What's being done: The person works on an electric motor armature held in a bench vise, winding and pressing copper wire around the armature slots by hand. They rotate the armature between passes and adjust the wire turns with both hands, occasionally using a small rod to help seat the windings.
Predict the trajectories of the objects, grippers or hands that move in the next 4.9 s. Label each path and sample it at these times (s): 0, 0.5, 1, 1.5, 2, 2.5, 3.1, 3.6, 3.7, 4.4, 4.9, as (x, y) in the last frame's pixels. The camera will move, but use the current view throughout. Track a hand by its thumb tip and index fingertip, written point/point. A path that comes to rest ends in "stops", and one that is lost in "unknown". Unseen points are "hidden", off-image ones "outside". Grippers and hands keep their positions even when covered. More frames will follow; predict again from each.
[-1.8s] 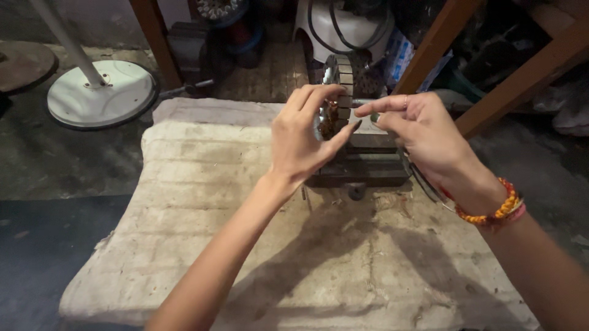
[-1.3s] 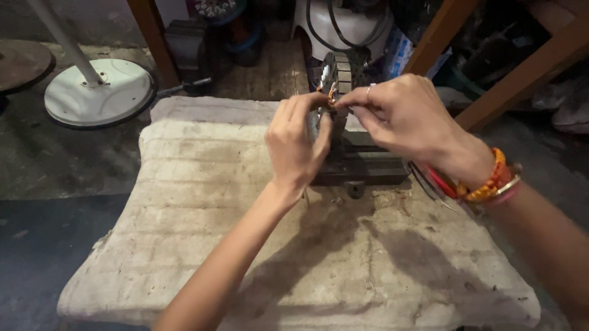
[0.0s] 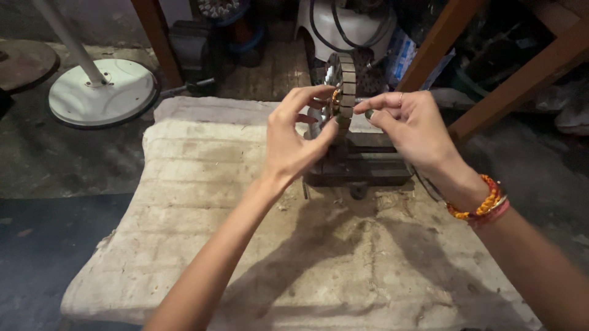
thin copper wire: (346, 109) (333, 103) (339, 95) (339, 101) (337, 106) (336, 114) (339, 113) (340, 111) (339, 110) (336, 96) (338, 94)
left hand: (333, 119)/(332, 87) (335, 109)/(332, 87) (327, 93)/(328, 83) (326, 93)/(327, 84) (320, 112)/(324, 97) (340, 123)/(335, 88) (347, 119)/(334, 89) (351, 111)/(335, 85) (348, 108)/(337, 88) (331, 109)/(328, 98) (328, 93)/(329, 86)
right hand: (369, 115)/(354, 110) (347, 110)/(332, 106) (376, 74)/(359, 67) (382, 98)/(365, 93) (374, 136)/(361, 128) (355, 128)/(341, 115) (392, 139)/(376, 129) (371, 133)/(354, 121) (373, 130)/(354, 119) (364, 93)/(343, 88) (383, 80)/(362, 74)

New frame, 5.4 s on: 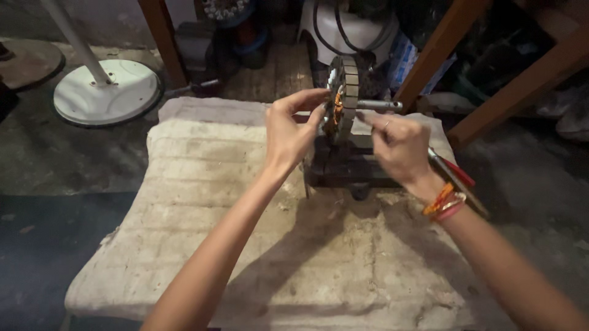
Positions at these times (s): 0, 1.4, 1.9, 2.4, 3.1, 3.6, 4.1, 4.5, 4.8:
left hand: (321, 105)/(327, 89) (330, 92)/(330, 85) (316, 106)/(322, 89) (338, 122)/(334, 87) (332, 93)/(331, 82) (323, 106)/(328, 87) (337, 121)/(334, 87) (339, 112)/(334, 86) (338, 107)/(334, 106)
right hand: (378, 123)/(361, 116) (384, 83)/(369, 80) (385, 124)/(367, 115) (372, 111)/(358, 105) (376, 71)/(359, 69) (373, 116)/(361, 109) (373, 120)/(356, 115) (346, 111)/(333, 108) (356, 106)/(341, 104)

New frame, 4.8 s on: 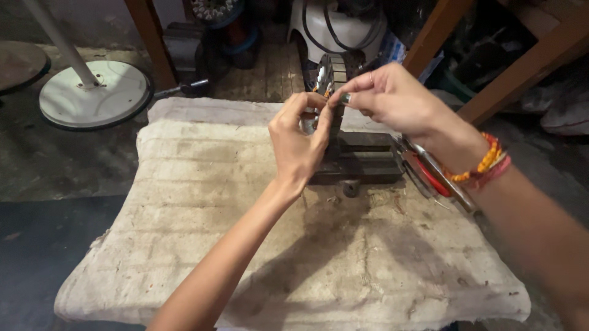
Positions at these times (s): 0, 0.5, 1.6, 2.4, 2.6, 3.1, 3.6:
thin copper wire: (329, 98) (328, 98) (328, 96) (328, 98) (328, 104) (334, 111) (325, 104)
left hand: (329, 105)/(325, 104) (327, 108)/(325, 102) (327, 115)/(321, 111) (317, 93)/(315, 85) (317, 97)/(321, 83) (322, 123)/(322, 89) (326, 113)/(321, 89)
right hand: (346, 104)/(332, 102) (343, 99)/(329, 100) (366, 85)/(349, 79) (372, 98)/(355, 95) (366, 113)/(352, 105) (364, 120)/(348, 112) (333, 110)/(324, 103)

